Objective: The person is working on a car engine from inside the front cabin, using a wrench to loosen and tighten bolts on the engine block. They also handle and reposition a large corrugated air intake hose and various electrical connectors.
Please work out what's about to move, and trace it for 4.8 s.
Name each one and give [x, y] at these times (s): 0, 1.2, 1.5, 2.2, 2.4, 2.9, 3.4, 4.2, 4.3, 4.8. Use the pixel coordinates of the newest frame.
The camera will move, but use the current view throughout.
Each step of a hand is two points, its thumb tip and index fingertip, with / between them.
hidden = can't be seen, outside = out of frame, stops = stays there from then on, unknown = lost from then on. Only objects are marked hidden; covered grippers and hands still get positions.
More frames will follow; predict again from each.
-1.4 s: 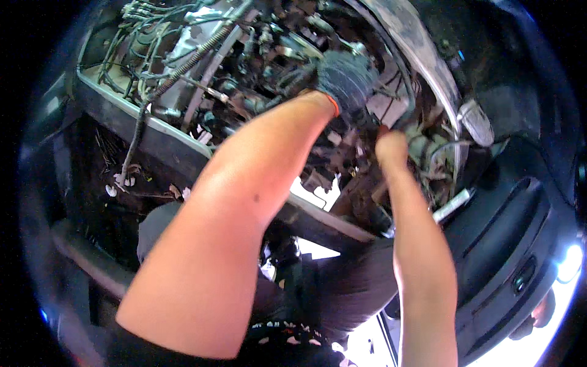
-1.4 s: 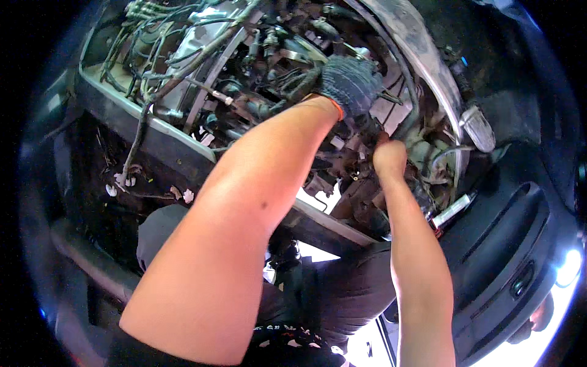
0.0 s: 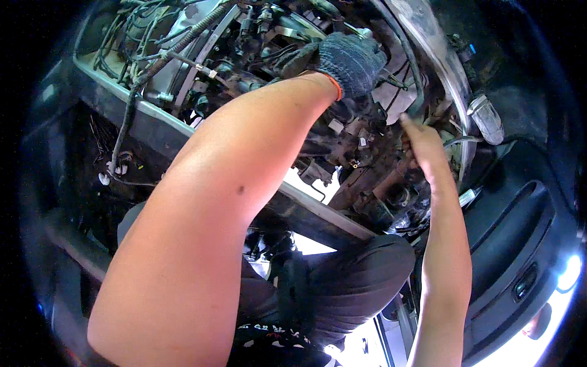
black rubber hose: [413, 66] [426, 64] [431, 49] [426, 52] [427, 49] [429, 49] [427, 59] [427, 57] [427, 54] [421, 50]
loose gray work glove with orange cuff: [301, 57] [323, 58] [316, 50] [319, 57] [322, 57] [330, 61] [322, 58] stops
left hand: [372, 67]/[373, 58] [389, 71]/[388, 63] [384, 63]/[384, 58] [378, 65]/[379, 60] [382, 62]/[384, 57] [383, 68]/[383, 65] [381, 66]/[383, 61] [382, 64]/[381, 58] [383, 60]/[382, 55] [377, 69]/[377, 67]
right hand: [408, 118]/[412, 132] [392, 135]/[400, 131] [389, 132]/[398, 121] [389, 138]/[398, 135] [392, 138]/[400, 136] [392, 136]/[395, 137] [392, 134]/[396, 133] [392, 136]/[396, 127] [391, 130]/[396, 127] [394, 132]/[400, 135]

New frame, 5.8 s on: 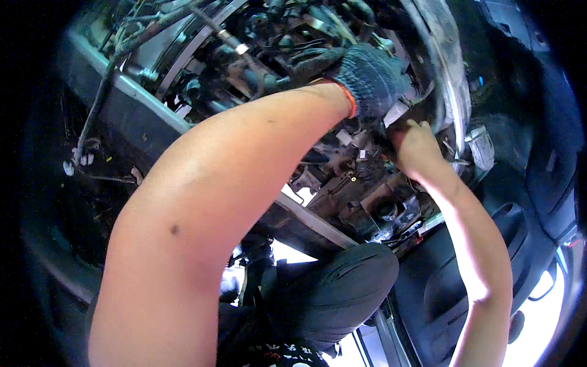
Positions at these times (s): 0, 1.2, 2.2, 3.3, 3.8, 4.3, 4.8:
black rubber hose: [433, 69] [423, 88] [438, 103] stops
loose gray work glove with orange cuff: [319, 64] [380, 73] [395, 67] [406, 77] [407, 72] [404, 68] [404, 74]
left hand: [390, 86]/[393, 80] [387, 66]/[383, 58] [403, 56]/[409, 47] [422, 66]/[422, 65] [421, 53]/[418, 48] [421, 47]/[417, 42] [427, 60]/[421, 54]
right hand: [391, 155]/[395, 139] [411, 144]/[408, 142] [414, 147]/[405, 142] [409, 141]/[402, 133] [407, 143]/[400, 135] [418, 126]/[413, 119] [417, 128]/[413, 121]

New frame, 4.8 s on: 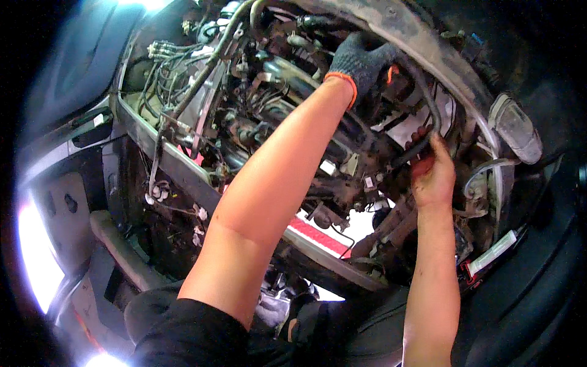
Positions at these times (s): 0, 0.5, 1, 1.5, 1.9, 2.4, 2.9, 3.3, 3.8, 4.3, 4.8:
black rubber hose: [427, 96] [428, 95] [426, 100] [421, 102] [420, 91] [415, 90] [427, 108] [411, 79] stops
long-nose pliers: hidden hidden [562, 253] [562, 253] [562, 253] [562, 253] [562, 253] [562, 253] [529, 329] [378, 283] [438, 244]
loose gray work glove with orange cuff: [385, 83] [381, 83] [397, 89] [411, 87] [405, 92] [408, 89] [407, 105] [366, 124] [347, 347] [304, 279] [247, 216]
left hand: [396, 54]/[393, 52] [394, 54]/[392, 53] [401, 62]/[405, 53] [409, 51]/[403, 49] [403, 59]/[405, 59] [404, 47]/[395, 49] [413, 84]/[411, 80] [390, 97]/[388, 102] [412, 331]/[399, 330] [322, 250]/[318, 244] [312, 224]/[311, 213]
right hand: [434, 138]/[428, 132] [433, 128]/[429, 124] [423, 128]/[417, 124] [416, 129]/[417, 127] [421, 81]/[431, 89] [416, 83]/[421, 83] [462, 197]/[463, 191] [506, 300]/[513, 289] [531, 308]/[535, 294] [369, 285]/[369, 265] [433, 276]/[434, 264]

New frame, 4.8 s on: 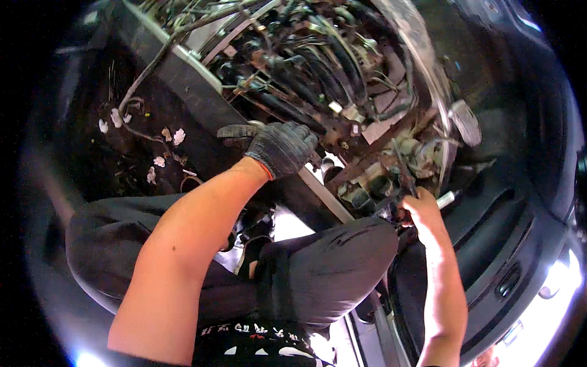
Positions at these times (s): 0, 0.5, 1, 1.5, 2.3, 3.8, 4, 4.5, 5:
long-nose pliers: [406, 179] [415, 145] [410, 128] [402, 138] [391, 126] [388, 127] [390, 127] [392, 120] [389, 124]
loose gray work glove with orange cuff: [240, 135] [239, 139] [237, 138] [238, 139] [246, 118] [251, 122] [252, 122] [256, 121] [248, 124]
left hand: [306, 150]/[306, 140] [304, 154]/[305, 146] [305, 152]/[306, 144] [306, 153]/[307, 147] [313, 133]/[322, 124] [312, 136]/[319, 129] [314, 138]/[320, 130] [317, 137]/[324, 132] [309, 135]/[315, 128]
right hand: [403, 202]/[401, 196] [435, 165]/[429, 165] [438, 140]/[431, 137] [412, 159]/[418, 158] [410, 148]/[414, 148] [397, 152]/[404, 154] [401, 147]/[411, 148] [408, 129]/[409, 128] [395, 148]/[403, 147]

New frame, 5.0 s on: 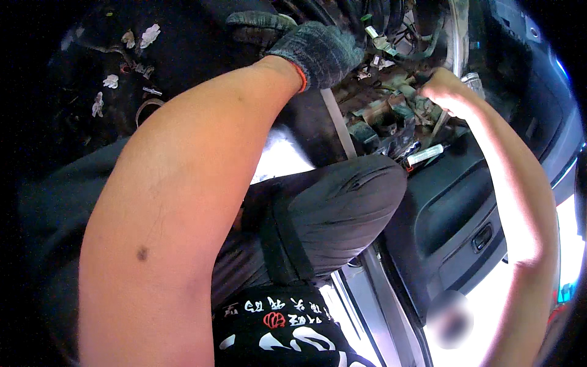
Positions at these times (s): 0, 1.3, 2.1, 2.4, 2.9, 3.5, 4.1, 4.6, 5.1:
long-nose pliers: [415, 71] [419, 70] [408, 68] [406, 72] [424, 92] [410, 78] [407, 72] stops
loose gray work glove with orange cuff: [259, 26] [271, 26] hidden hidden hidden hidden hidden hidden hidden
left hand: [341, 54]/[347, 48] [360, 56]/[365, 49] [404, 36]/[408, 38] [408, 43]/[412, 45] [418, 55]/[421, 56] [418, 56]/[421, 56] [385, 44]/[389, 42] [301, 44]/[308, 39] [299, 51]/[309, 45]
right hand: [420, 94]/[427, 96] [431, 93]/[434, 98] [420, 82]/[423, 84] [421, 87]/[423, 90] [431, 114]/[431, 112] [419, 104]/[424, 107] [416, 91]/[420, 92] [419, 92]/[426, 95] [416, 87]/[419, 87]

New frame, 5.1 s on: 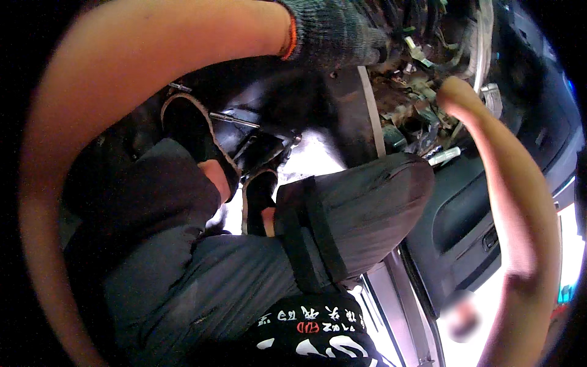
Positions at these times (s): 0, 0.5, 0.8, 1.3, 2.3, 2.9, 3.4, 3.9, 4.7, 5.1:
long-nose pliers: [437, 78] [446, 126] [430, 107] [431, 86] [429, 89] [438, 87] [453, 92] [439, 85] [439, 84] [446, 97]
loose gray work glove with orange cuff: hidden hidden outside [353, 8] [408, 45] [417, 52] hidden hidden hidden [386, 51]
left hand: [347, 55]/[355, 49] [337, 57]/[344, 54] [311, 57]/[329, 54] [339, 11]/[345, 8] [427, 66]/[415, 51] [425, 65]/[419, 56] [422, 66]/[413, 61] [412, 62]/[420, 67] [418, 62]/[415, 58] [399, 54]/[401, 54]
right hand: [444, 95]/[446, 94] [446, 151]/[440, 146] [431, 137]/[407, 113] [435, 87]/[432, 81] [426, 103]/[425, 85] [438, 93]/[438, 82] [470, 93]/[465, 88] [463, 86]/[450, 80] [454, 77]/[453, 76] [449, 88]/[445, 95]

